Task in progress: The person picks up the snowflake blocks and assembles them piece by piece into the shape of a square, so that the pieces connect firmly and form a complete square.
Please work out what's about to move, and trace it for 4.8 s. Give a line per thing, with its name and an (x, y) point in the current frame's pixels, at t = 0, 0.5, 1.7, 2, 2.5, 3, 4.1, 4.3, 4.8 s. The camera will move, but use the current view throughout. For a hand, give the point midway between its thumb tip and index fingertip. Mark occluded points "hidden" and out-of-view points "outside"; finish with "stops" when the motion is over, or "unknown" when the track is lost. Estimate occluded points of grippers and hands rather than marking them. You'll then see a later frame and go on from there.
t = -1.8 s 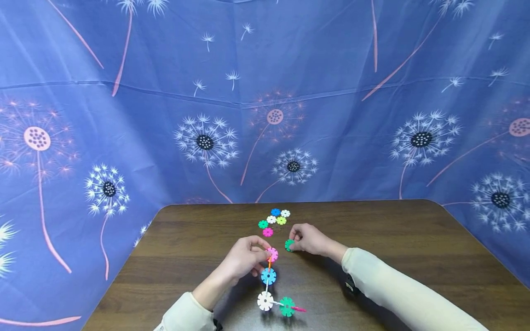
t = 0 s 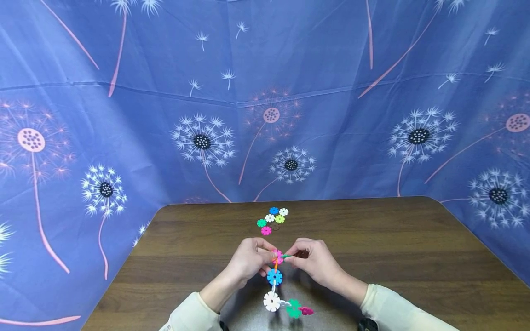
white snowflake block: (284, 211) (284, 211) (287, 217) (295, 223) (291, 244) (292, 254) stops
left hand: (283, 257) (282, 258) (277, 257) (279, 257) (277, 253) (274, 249) (278, 253) stops
right hand: (290, 262) (290, 262) (294, 219) (299, 225) (295, 246) (296, 256) stops

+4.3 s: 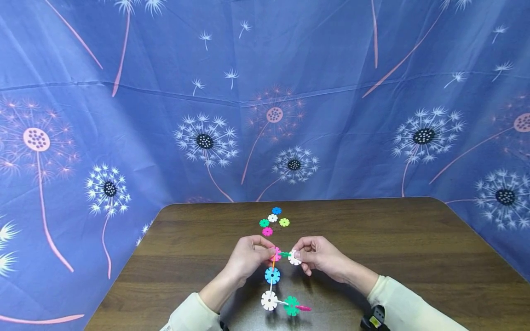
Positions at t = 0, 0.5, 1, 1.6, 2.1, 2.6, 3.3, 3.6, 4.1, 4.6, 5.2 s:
multicolored snowflake block assembly: (272, 276) (274, 279) (269, 285) (260, 285) stops
white snowflake block: (295, 257) (294, 258) (288, 261) (277, 260) stops
yellow snowflake block: (284, 222) (284, 222) (284, 222) (283, 222) (287, 223) (295, 235) (294, 258) (293, 258) (291, 259) (291, 258) (286, 257)
left hand: (281, 253) (282, 256) (290, 262) (280, 261) (279, 261) (281, 260) (284, 260) (285, 262) (284, 263) (285, 263) (285, 258)
right hand: (298, 259) (296, 258) (288, 261) (292, 224) (293, 226) (300, 241) (300, 266) (297, 266) (295, 266) (295, 268) (294, 264)

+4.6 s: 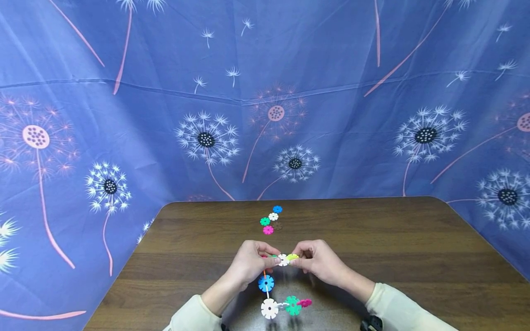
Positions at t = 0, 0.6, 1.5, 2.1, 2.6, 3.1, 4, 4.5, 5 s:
multicolored snowflake block assembly: (266, 283) (264, 286) (250, 289) (250, 291) (251, 290) (254, 291) (251, 291) (279, 311) (284, 317)
white snowflake block: (282, 260) (279, 258) hidden hidden hidden hidden hidden (274, 275) (269, 282)
yellow snowflake block: (292, 257) (288, 256) (274, 259) (274, 261) (275, 260) (278, 261) (278, 260) (281, 265) (272, 269)
brown snowflake block: (278, 225) (278, 225) (278, 225) (278, 227) (290, 243) (290, 260) (283, 261) (281, 256) (276, 262)
right hand: (296, 267) (295, 263) (284, 229) (285, 232) (296, 245) (296, 262) (290, 262) (288, 258) (279, 254)

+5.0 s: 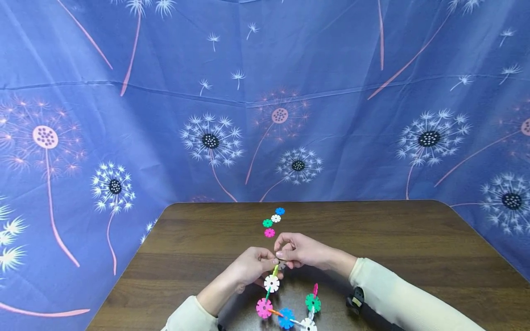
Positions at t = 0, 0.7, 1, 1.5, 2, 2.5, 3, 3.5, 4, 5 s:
multicolored snowflake block assembly: (287, 318) (283, 317) (283, 316) (289, 312) (294, 309) (295, 307) (296, 312) (294, 312) stops
pink snowflake block: (269, 233) (271, 233) (283, 240) (295, 258) (291, 258) (291, 258) (288, 259) (284, 260) stops
right hand: (282, 255) (274, 235) (287, 242) (299, 259) (296, 264) (295, 263) (292, 265) (290, 258) (295, 221) (293, 220)

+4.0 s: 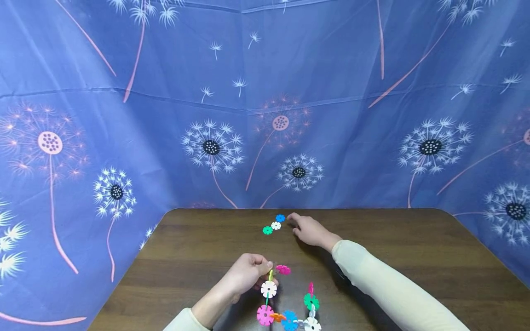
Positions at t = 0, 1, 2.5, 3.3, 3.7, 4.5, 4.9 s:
blue snowflake block: (280, 218) (288, 224) (297, 270) (296, 270) (296, 268) (294, 265) (289, 264)
left hand: (279, 273) (279, 273) (277, 267) (283, 268) (284, 267) (282, 264) (290, 267)
right hand: (295, 227) (293, 226) (303, 273) (300, 275) (301, 273) (299, 270) (294, 271)

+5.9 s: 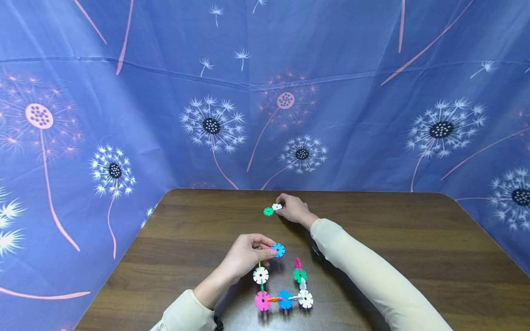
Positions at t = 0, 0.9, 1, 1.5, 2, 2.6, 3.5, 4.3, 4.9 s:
multicolored snowflake block assembly: (285, 300) (287, 298) (287, 298) (291, 298) (289, 302) (287, 304) (285, 307) (277, 301) (273, 301)
green snowflake block: (262, 287) (263, 286) (263, 285) (267, 286) (266, 289) (263, 289) (263, 292) (253, 290) (249, 290)
white snowflake block: (261, 275) (262, 274) (261, 273) (265, 275) (264, 276) (262, 277) (261, 280) (252, 278) (248, 279)
blue snowflake block: (278, 250) (279, 248) (278, 248) (282, 249) (283, 252) (282, 254) (280, 257) (273, 257) (268, 258)
white snowflake block: (277, 207) (288, 231) (290, 236) (295, 251) (293, 252) (292, 254) (291, 258) (279, 251) (277, 251)
right hand: (282, 209) (292, 232) (294, 236) (297, 252) (295, 254) (293, 255) (291, 261) (285, 238) (273, 212)

